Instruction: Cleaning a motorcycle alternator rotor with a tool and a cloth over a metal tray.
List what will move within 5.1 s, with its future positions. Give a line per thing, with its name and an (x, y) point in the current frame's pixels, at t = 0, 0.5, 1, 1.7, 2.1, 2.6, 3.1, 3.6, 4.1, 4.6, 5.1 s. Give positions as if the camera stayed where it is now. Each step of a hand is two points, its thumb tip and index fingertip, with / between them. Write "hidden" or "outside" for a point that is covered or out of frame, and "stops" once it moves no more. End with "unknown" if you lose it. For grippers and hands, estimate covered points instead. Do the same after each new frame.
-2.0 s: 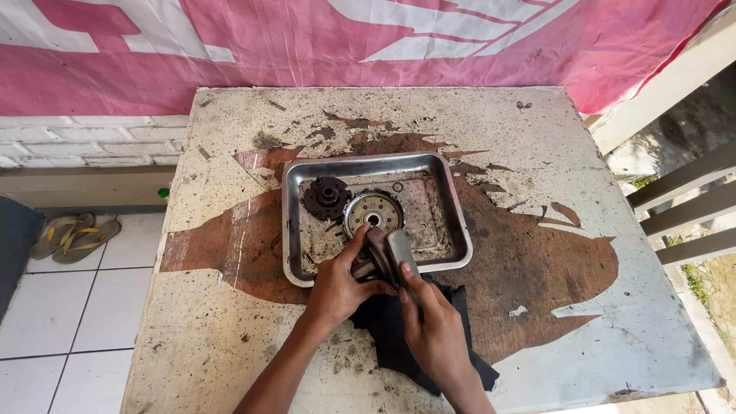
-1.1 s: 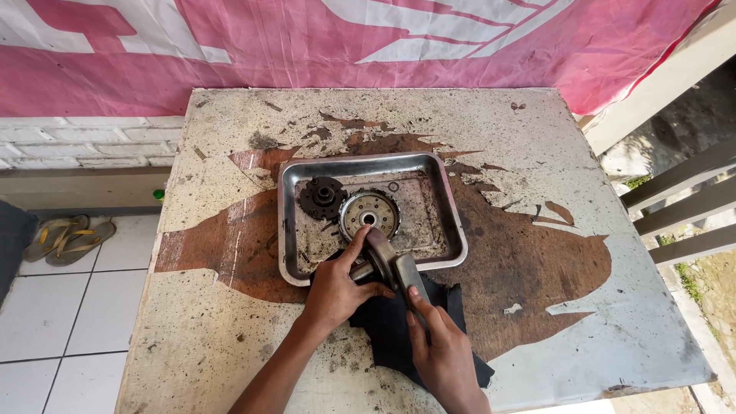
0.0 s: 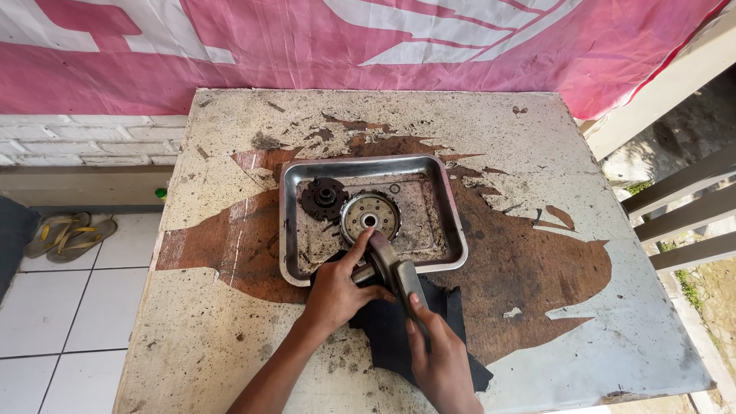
grey long-handled brush: (414, 294) (402, 262) (396, 254) (395, 257) (413, 290) (432, 317) (405, 266) (411, 288) (420, 292) (409, 292) (405, 279)
left hand: (389, 294)/(370, 228) (387, 293)/(370, 228) (383, 291)/(369, 228) (384, 295)/(371, 233) (390, 298)/(375, 233) (391, 301)/(370, 230) (389, 300)/(372, 231) (390, 293)/(370, 229) (377, 290)/(359, 224) (359, 283)/(345, 231) (353, 266)/(351, 260)
right hand: (411, 329)/(412, 300) (401, 298)/(401, 268) (394, 289)/(395, 258) (394, 294)/(395, 261) (412, 327)/(414, 300) (432, 347)/(434, 324) (403, 296)/(404, 261) (406, 316)/(408, 284) (415, 316)/(420, 284) (406, 317)/(411, 285) (403, 304)/(406, 273)

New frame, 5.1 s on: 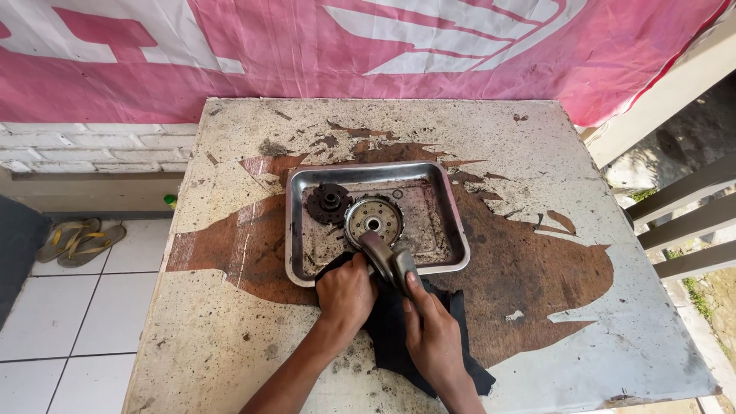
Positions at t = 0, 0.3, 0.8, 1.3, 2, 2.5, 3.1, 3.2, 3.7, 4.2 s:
steel drum rotor with shaft: (379, 258) (377, 255) (372, 260) (364, 251) (351, 239) (362, 250) (356, 250) (357, 249) (360, 251) (380, 238)
grey long-handled brush: (409, 282) (404, 276) (402, 277) (443, 256) (420, 238) (408, 241) (413, 255) (415, 256) (432, 224) (436, 229)
left hand: (359, 270)/(357, 263) (371, 272)/(366, 264) (380, 284)/(367, 275) (378, 277)/(374, 266) (369, 257)/(345, 238) (391, 275)/(381, 255) (378, 269)/(374, 263) (376, 267)/(374, 269) (379, 270)/(376, 263) (392, 256)/(387, 250)
right hand: (408, 306)/(410, 276) (400, 304)/(399, 274) (400, 303)/(399, 273) (430, 266)/(436, 241) (404, 270)/(415, 219) (392, 228)/(397, 233) (421, 290)/(402, 268) (433, 288)/(408, 265) (426, 254)/(436, 214) (435, 255)/(431, 214)

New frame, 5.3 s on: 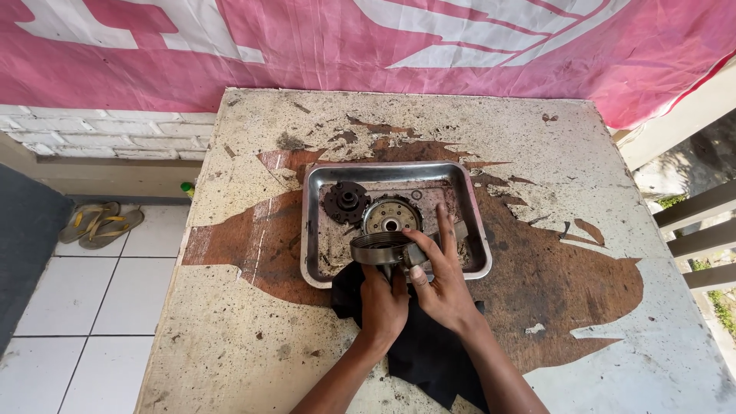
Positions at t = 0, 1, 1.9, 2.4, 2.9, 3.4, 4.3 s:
grey long-handled brush: (435, 244) (451, 246) (455, 243) (449, 245) (446, 252) (443, 260) (448, 252)
left hand: (400, 276)/(382, 259) (413, 267)/(405, 267) (406, 281)/(407, 288) (403, 268)/(407, 275) (401, 265)/(398, 266) (395, 268)/(389, 261) (405, 274)/(395, 264)
right hand: (411, 267)/(403, 232) (406, 272)/(415, 240) (422, 252)/(427, 236) (396, 279)/(410, 241) (390, 281)/(404, 230) (378, 288)/(392, 235) (404, 279)/(408, 230)

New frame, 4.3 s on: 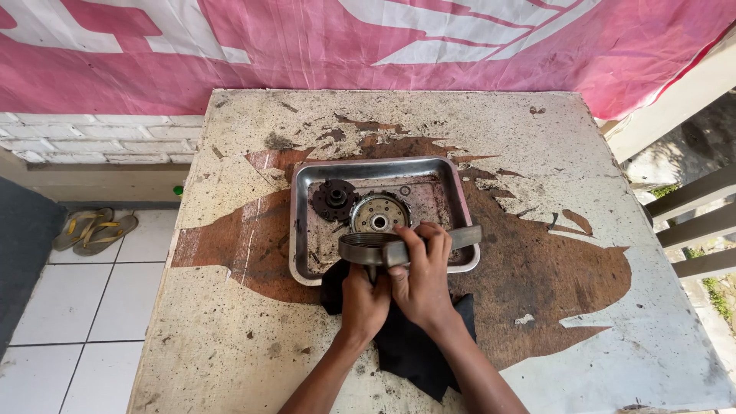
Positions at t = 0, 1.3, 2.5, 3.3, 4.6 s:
steel drum rotor with shaft: (368, 248) (414, 259) (388, 254) stops
grey long-handled brush: (432, 244) (521, 300) (428, 288) (407, 252) (416, 266)
left hand: (393, 268)/(383, 258) (403, 291)/(405, 275) (377, 279)/(371, 253) (382, 279)/(377, 259) (373, 274)/(376, 262)
right hand: (389, 272)/(392, 224) (533, 291)/(540, 279) (423, 316)/(436, 280) (406, 292)/(410, 257) (411, 303)/(418, 270)

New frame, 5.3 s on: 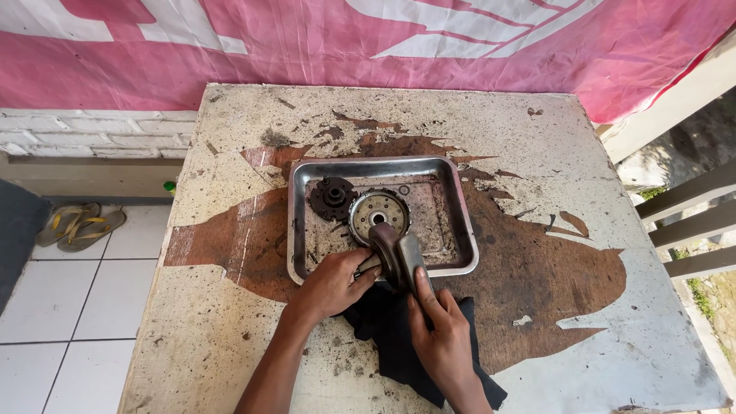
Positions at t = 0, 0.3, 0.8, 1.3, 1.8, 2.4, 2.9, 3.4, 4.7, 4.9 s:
grey long-handled brush: (415, 269) (425, 296) (420, 291) (404, 258) (418, 298) (422, 296) (406, 250) (414, 280) (419, 305) (409, 278)
right hand: (413, 307)/(419, 272) (423, 333)/(428, 298) (416, 325)/(422, 292) (406, 297)/(409, 261) (417, 337)/(420, 299) (417, 336)/(424, 300) (407, 292)/(410, 254) (414, 320)/(417, 284) (414, 338)/(422, 304) (405, 313)/(412, 279)

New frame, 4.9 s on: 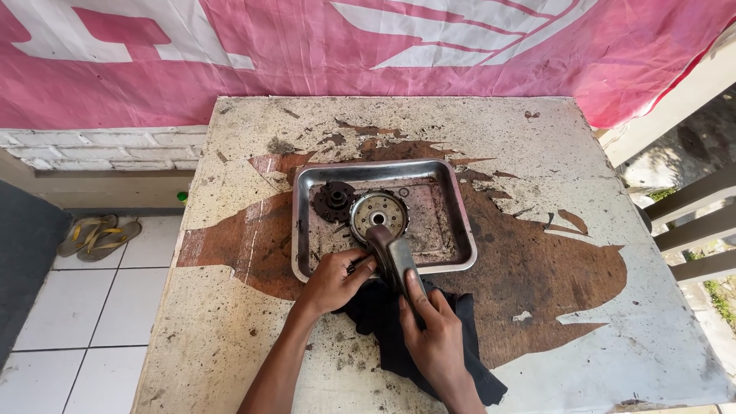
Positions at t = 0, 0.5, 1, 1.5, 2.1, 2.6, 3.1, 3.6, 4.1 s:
grey long-handled brush: (407, 273) (418, 300) (413, 286) (397, 249) (403, 267) (422, 307) (409, 275) (420, 306) (437, 290)
left hand: (374, 268)/(377, 264) (374, 268)/(377, 262) (376, 270)/(380, 265) (374, 275)/(381, 265) (378, 279)/(383, 270) (377, 272)/(382, 264) (369, 267)/(375, 259) (373, 279)/(364, 248) (366, 271)/(367, 250)
right hand: (405, 307)/(411, 273) (416, 335)/(421, 301) (411, 321)/(416, 285) (398, 289)/(400, 252) (404, 306)/(407, 270) (422, 345)/(427, 309) (406, 312)/(413, 276) (418, 341)/(423, 307) (430, 326)/(445, 292)

